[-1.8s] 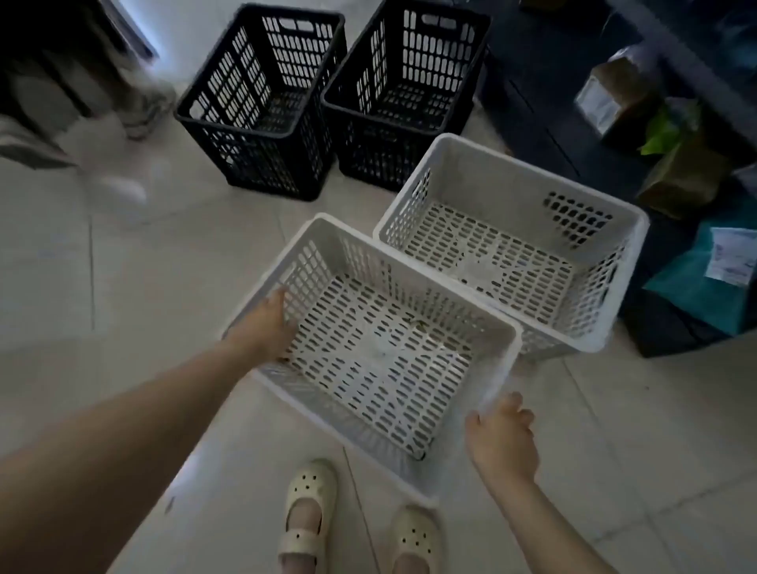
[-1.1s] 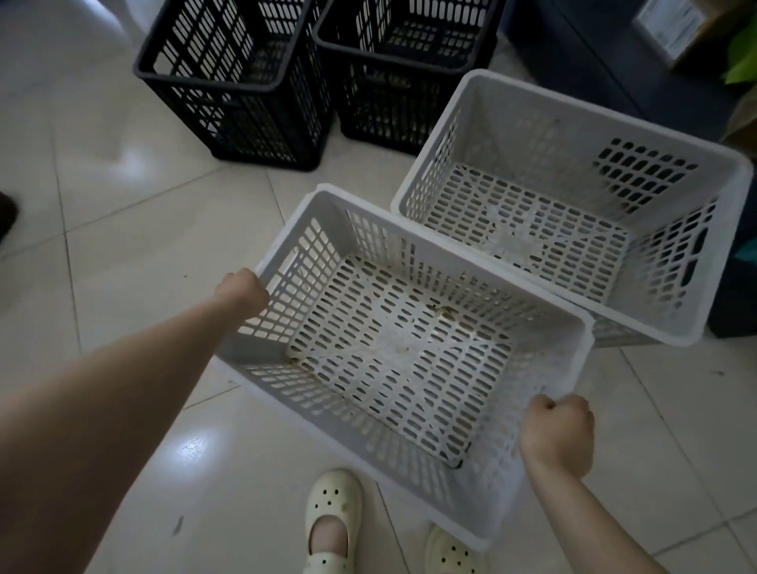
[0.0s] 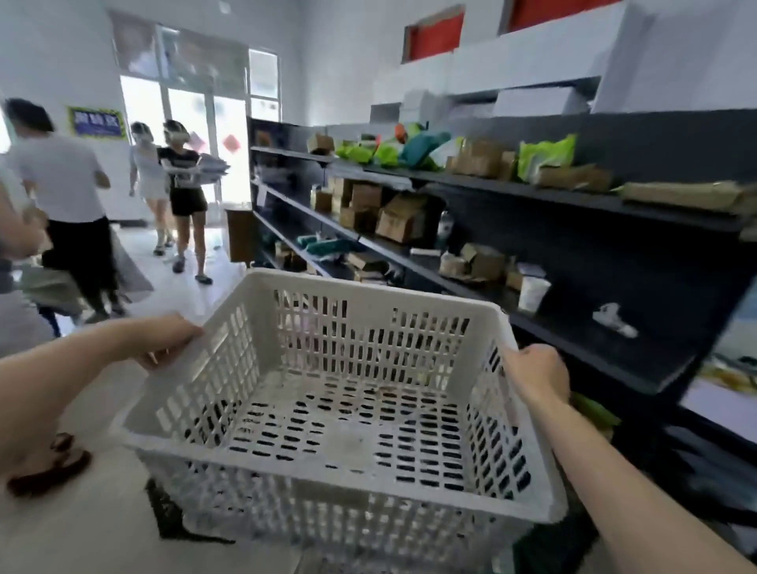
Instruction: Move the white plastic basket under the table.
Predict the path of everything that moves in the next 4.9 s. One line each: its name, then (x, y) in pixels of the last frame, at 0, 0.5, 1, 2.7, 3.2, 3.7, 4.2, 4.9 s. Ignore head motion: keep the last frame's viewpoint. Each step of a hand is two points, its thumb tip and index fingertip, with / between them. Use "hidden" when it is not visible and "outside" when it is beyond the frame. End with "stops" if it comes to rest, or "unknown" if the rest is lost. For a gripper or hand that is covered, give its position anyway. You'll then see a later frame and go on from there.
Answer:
white plastic basket: (349, 420) (482, 437) outside outside outside outside stops
right hand: (508, 353)/(509, 373) outside unknown

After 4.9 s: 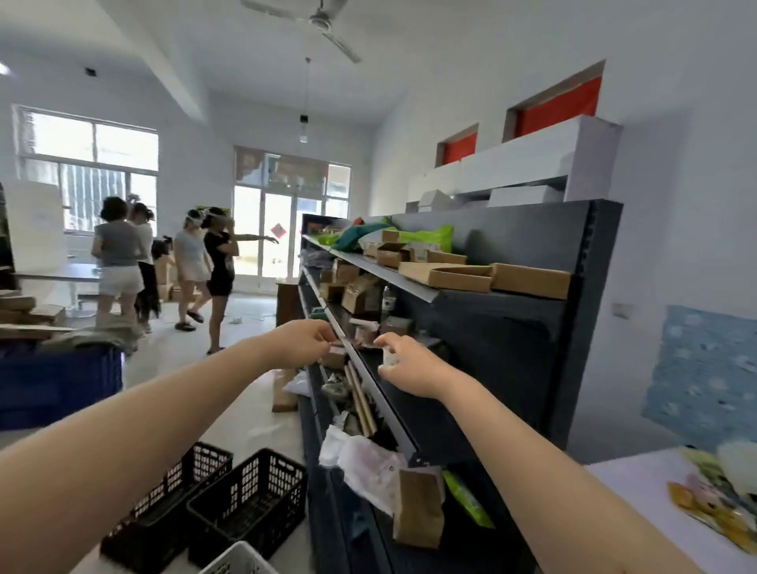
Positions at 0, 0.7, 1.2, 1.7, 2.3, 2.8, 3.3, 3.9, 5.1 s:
white plastic basket: (239, 561) (239, 561) (239, 561) (239, 561) outside (227, 569) (192, 425) (105, 367) outside
left hand: (326, 344)/(334, 342) (198, 353)/(206, 351) (245, 389)/(249, 395) (214, 537)/(213, 542) outside (190, 529)/(178, 542) (151, 389)/(143, 394) (73, 317)/(71, 317) (378, 533)/(360, 529)
right hand: (380, 366)/(372, 341) (237, 356)/(240, 355) (284, 425)/(287, 434) outside outside outside (280, 414)/(276, 423) (242, 366)/(233, 368) unknown

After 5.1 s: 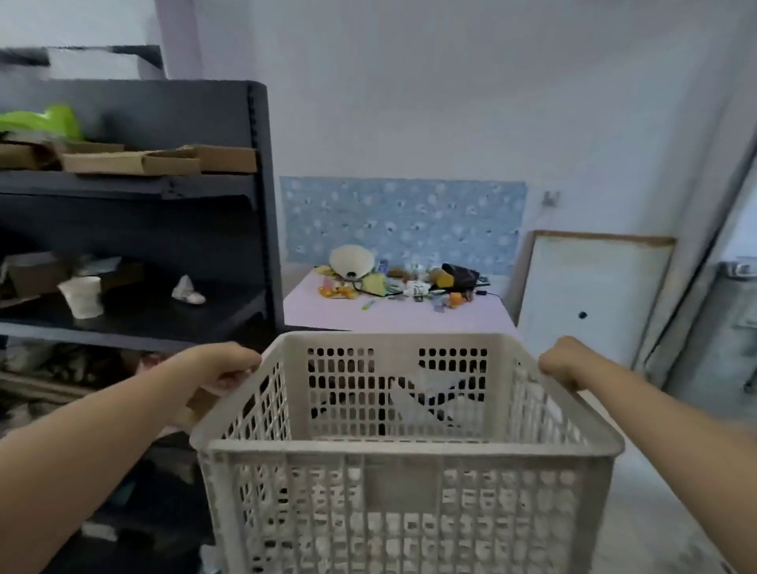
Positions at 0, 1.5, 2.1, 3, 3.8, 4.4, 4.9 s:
white plastic basket: (405, 450) (448, 402) (448, 407) (423, 323) hidden hidden hidden
left hand: (248, 372)/(241, 374) (391, 400)/(391, 401) (393, 400)/(389, 406) (366, 277)/(362, 279) (99, 255)/(85, 265) outside outside
right hand: (547, 364)/(553, 370) (510, 413)/(511, 412) (505, 413)/(507, 416) (376, 276)/(371, 273) (130, 255)/(111, 245) outside outside

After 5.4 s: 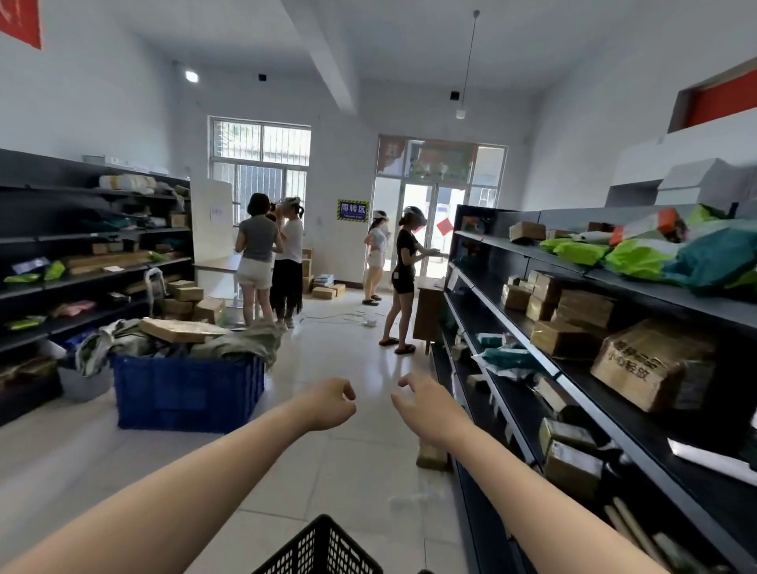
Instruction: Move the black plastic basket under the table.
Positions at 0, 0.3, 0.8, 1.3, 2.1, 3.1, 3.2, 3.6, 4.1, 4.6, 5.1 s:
left hand: (351, 404)/(354, 397) (371, 386)/(372, 384) (420, 413)/(420, 418) (444, 496)/(449, 500) outside outside outside outside (440, 545)/(433, 541) (431, 498)/(406, 493) outside
right hand: (394, 391)/(398, 382) (427, 385)/(433, 385) (466, 447)/(478, 448) (456, 559)/outside outside outside outside outside outside outside unknown

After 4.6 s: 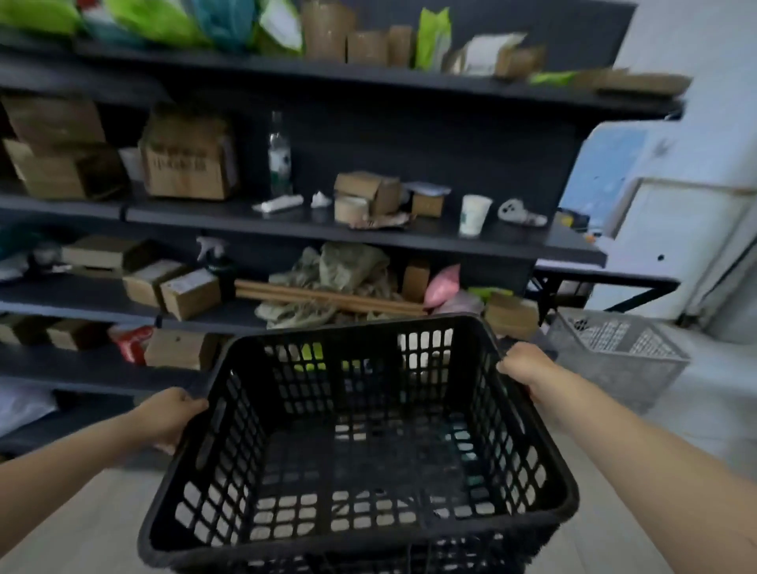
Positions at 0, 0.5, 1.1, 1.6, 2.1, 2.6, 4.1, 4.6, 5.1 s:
black plastic basket: (361, 450) (698, 376) outside outside (736, 274) (657, 280) (661, 280) (660, 272) hidden
left hand: (204, 399)/(187, 426) (455, 272)/(441, 294) (691, 261)/(691, 261) (699, 238)/(694, 239) (645, 256)/(653, 258) (597, 272)/(602, 271) (617, 272)/(608, 271) (612, 255)/(601, 254) (667, 296)/(642, 295)
right hand: (498, 363)/(503, 371) outside outside outside outside (718, 282)/(716, 281) (684, 265)/(683, 265) (626, 245)/(615, 246) (655, 276)/(635, 278)

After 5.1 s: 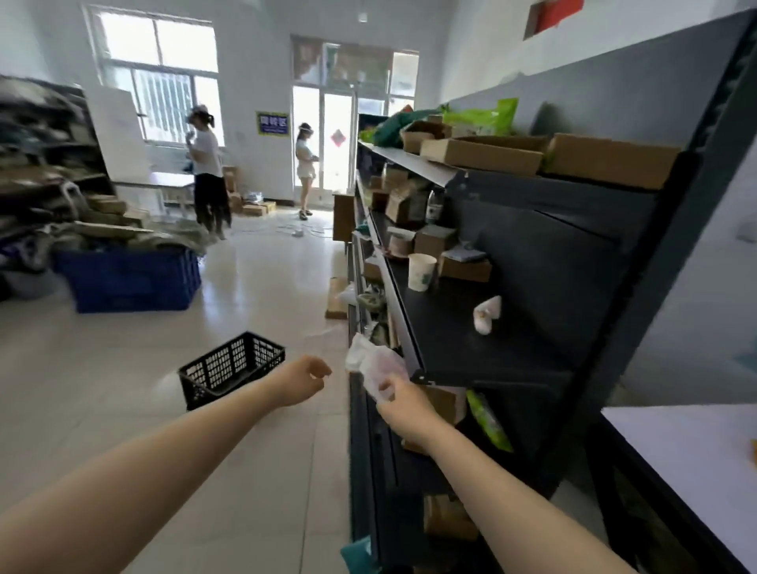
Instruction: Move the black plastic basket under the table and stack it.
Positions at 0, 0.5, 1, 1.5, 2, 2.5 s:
left hand: (318, 382)/(329, 372) (241, 333)/(249, 327) (147, 305)/(157, 300) (164, 272)/(171, 274) (178, 275)/(181, 278) (188, 304)/(192, 307)
right hand: (374, 398)/(372, 386) (267, 322)/(263, 318) (226, 298)/(223, 295) (228, 274)/(226, 273) (258, 275)/(259, 275) (266, 293)/(268, 296)

